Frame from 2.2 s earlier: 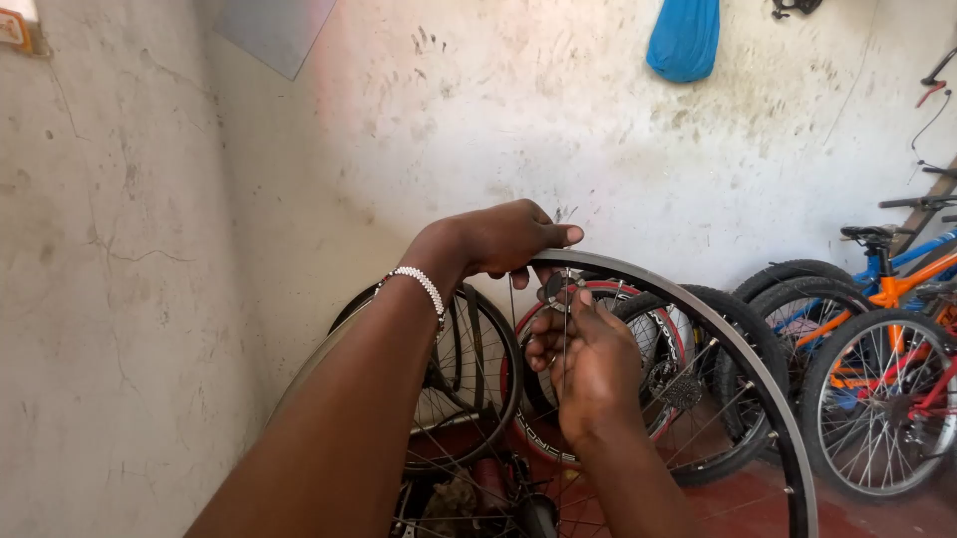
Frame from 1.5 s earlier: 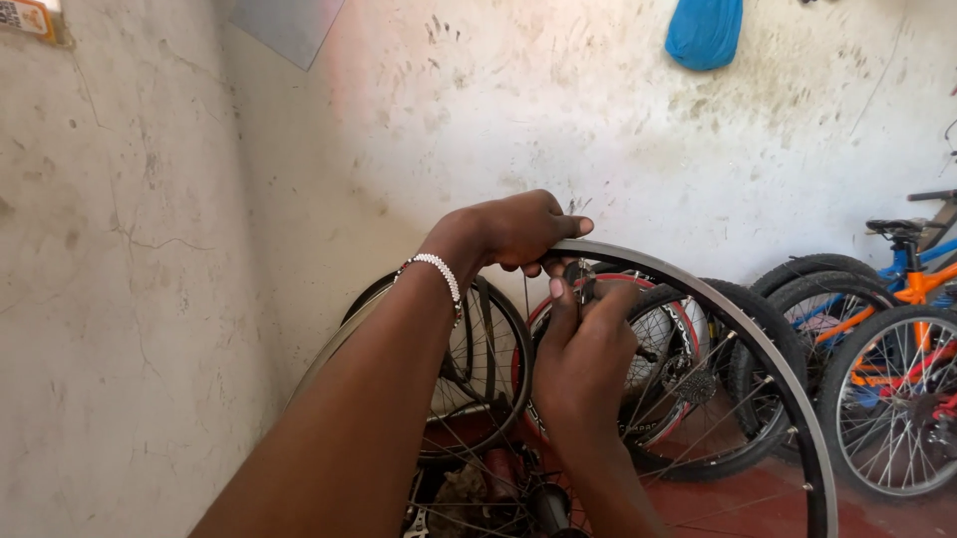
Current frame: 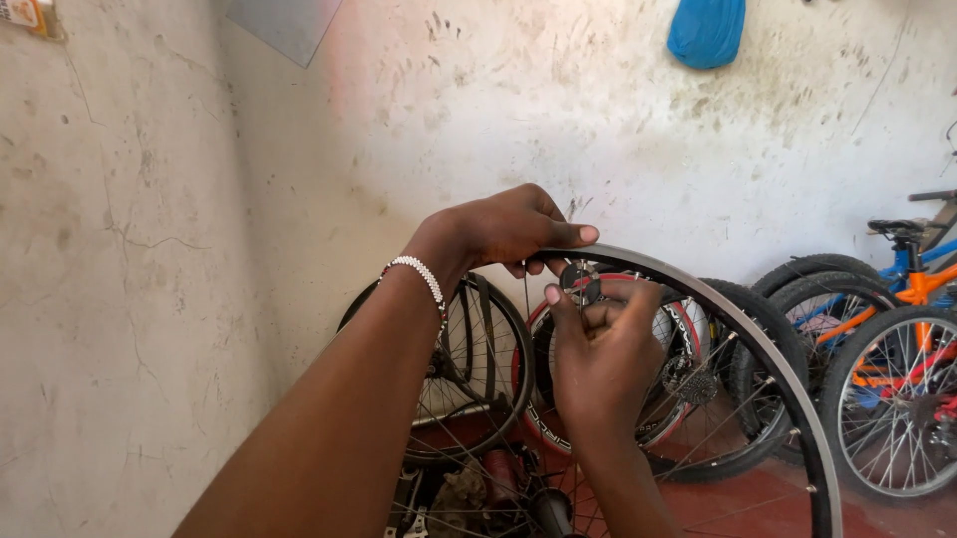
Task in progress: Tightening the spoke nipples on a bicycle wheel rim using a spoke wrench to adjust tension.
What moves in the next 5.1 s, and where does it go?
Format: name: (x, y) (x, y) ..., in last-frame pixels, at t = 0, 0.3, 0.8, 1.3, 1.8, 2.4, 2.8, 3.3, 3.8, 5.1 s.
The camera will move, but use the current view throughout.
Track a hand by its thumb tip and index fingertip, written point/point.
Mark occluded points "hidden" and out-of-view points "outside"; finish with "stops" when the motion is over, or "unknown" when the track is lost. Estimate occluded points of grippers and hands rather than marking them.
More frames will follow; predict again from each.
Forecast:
left hand: (594, 239)/(557, 266) (593, 239)/(564, 265) (591, 241)/(560, 262) (580, 239)/(572, 258) (585, 239)/(575, 254) (594, 244)/(568, 265) (596, 245)/(565, 267) (593, 244)/(576, 265) stops
right hand: (556, 294)/(603, 296) (601, 289)/(570, 298) (551, 291)/(607, 293) (595, 284)/(592, 288) (602, 290)/(601, 285) (601, 274)/(565, 293) (558, 295)/(602, 290) (590, 285)/(617, 285) (564, 289)/(604, 284) (600, 282)/(568, 286)

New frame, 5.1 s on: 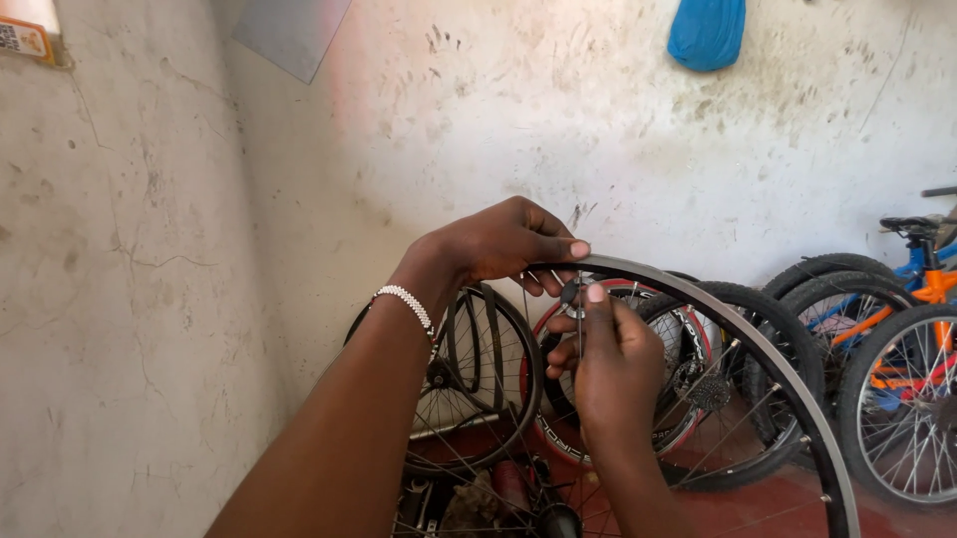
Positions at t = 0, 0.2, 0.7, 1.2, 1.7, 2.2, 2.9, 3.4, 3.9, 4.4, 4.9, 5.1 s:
bicycle wheel with bare silver and black rim: (559, 520) (559, 520) (554, 518) (550, 519) (549, 522) (550, 517) (550, 520) (549, 520) (548, 516) (564, 499) (557, 516) (556, 515)
round black spoke wrench: (579, 294) (578, 292) (632, 232) (589, 244) (584, 246) (582, 244) (586, 244) (584, 245) (585, 243) (557, 211) (539, 228) (540, 228)
left hand: (583, 254)/(573, 273) (582, 255)/(572, 272) (575, 257)/(574, 264) (525, 224)/(529, 226) (573, 284)/(588, 297) (576, 280)/(582, 288) (567, 285)/(581, 290) (583, 291)/(570, 290) (573, 290)/(573, 293) (510, 296)/(495, 290) (477, 290)/(486, 290) (485, 292)/(483, 289)
right hand: (597, 292)/(567, 296) (574, 302)/(557, 323) (641, 229)/(628, 234) (597, 240)/(597, 274) (596, 237)/(595, 266) (593, 237)/(595, 269) (595, 237)/(597, 269) (598, 236)/(594, 269) (600, 235)/(594, 268) (571, 195)/(581, 227) (554, 214)/(562, 244) (552, 217)/(563, 245)

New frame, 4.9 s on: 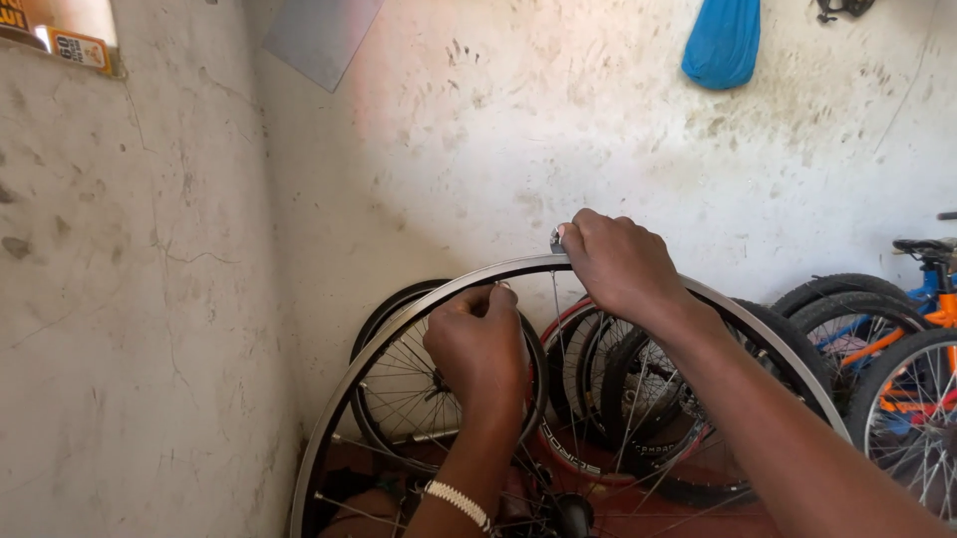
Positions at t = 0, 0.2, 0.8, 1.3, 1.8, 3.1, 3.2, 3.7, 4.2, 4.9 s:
round black spoke wrench: (558, 239) (558, 239) (558, 245) (557, 243) (558, 243) (560, 244) (560, 242) (562, 242) (582, 228) (627, 292)
left hand: (499, 296)/(507, 296) (506, 299)/(503, 296) (498, 299)/(507, 301) (500, 298)/(490, 301) (499, 301)/(503, 299) (457, 318)/(455, 313) (460, 324)/(453, 314) (448, 320)/(461, 308) (479, 256)/(465, 251) (591, 254)/(578, 285)
right hand: (572, 226)/(579, 255) (570, 229)/(580, 256) (573, 235)/(582, 261) (571, 234)/(580, 259) (570, 235)/(581, 260) (575, 231)/(583, 264) (578, 231)/(584, 262) (579, 230)/(588, 261) (593, 222)/(583, 242) (624, 301)/(633, 310)

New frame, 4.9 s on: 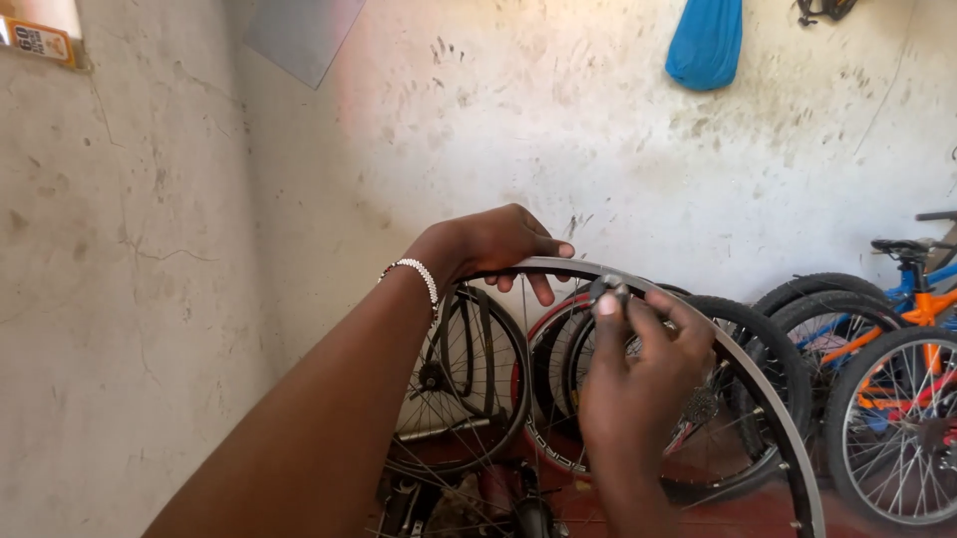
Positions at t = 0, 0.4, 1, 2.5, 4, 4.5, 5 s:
round black spoke wrench: (609, 291) (591, 308) (581, 303) (577, 307) stops
left hand: (573, 252)/(561, 283) (577, 251)/(562, 283) (582, 253)/(569, 288) (578, 295)/(562, 291) (586, 298)/(574, 291) (593, 282)/(572, 293) (584, 276)/(563, 298)
right hand: (605, 301)/(616, 309) (591, 322)/(587, 325) (581, 324)/(573, 307) (584, 311)/(564, 334) (592, 316)/(560, 333) (576, 312)/(583, 317) (546, 317)/(579, 328)

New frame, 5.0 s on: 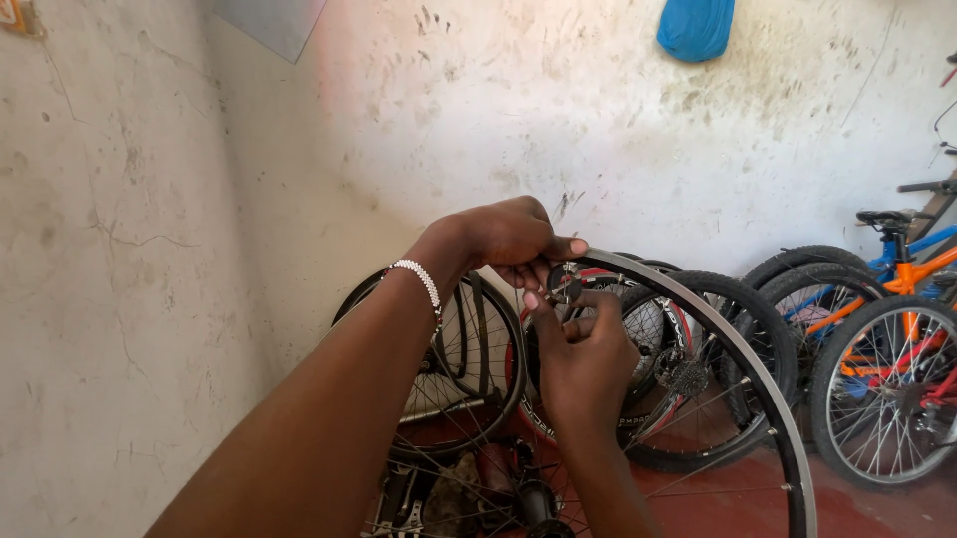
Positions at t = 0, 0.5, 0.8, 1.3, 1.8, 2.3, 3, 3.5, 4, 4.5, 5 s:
round black spoke wrench: (564, 284) (564, 285) (563, 285) (562, 279) (563, 283) (566, 280) (573, 282) (575, 299) (575, 322) (633, 214) (597, 243)
left hand: (575, 252)/(553, 275) (565, 272)/(554, 264) (574, 275)/(555, 268) (574, 245)/(549, 275) (568, 268)/(556, 268) (585, 240)/(558, 258) (569, 244)/(562, 268) (582, 245)/(567, 272) (570, 269)/(557, 275) (571, 273)/(560, 267) (564, 267)/(565, 254)
right hand: (536, 295)/(571, 306) (587, 294)/(553, 318) (553, 287)/(579, 293) (543, 289)/(565, 309) (582, 291)/(562, 306) (547, 287)/(587, 292) (570, 296)/(578, 299) (565, 315)/(584, 315) (554, 333)/(573, 336) (622, 212)/(635, 223) (605, 242)/(610, 266)

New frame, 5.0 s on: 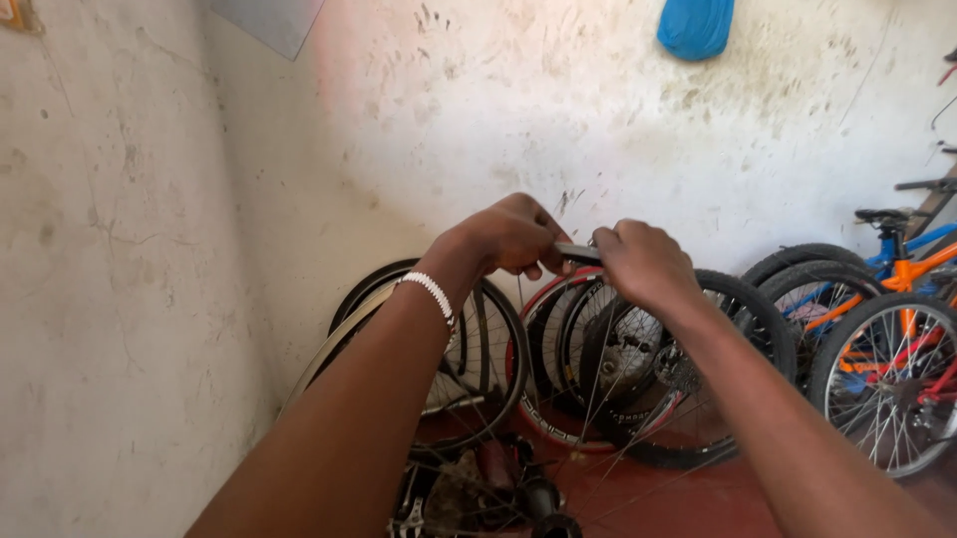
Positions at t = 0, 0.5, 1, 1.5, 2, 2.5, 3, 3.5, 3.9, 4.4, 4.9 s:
left hand: (563, 265)/(564, 253) (567, 270)/(553, 268) (568, 272)/(552, 270) (569, 272)/(556, 265) (567, 270)/(554, 267) (569, 272)/(555, 268) (566, 269)/(555, 269) (564, 267)/(551, 270) (572, 267)/(553, 256) (540, 278)/(524, 274) (564, 267)/(568, 272)
right hand: (604, 241)/(608, 265) (613, 232)/(616, 260) stops

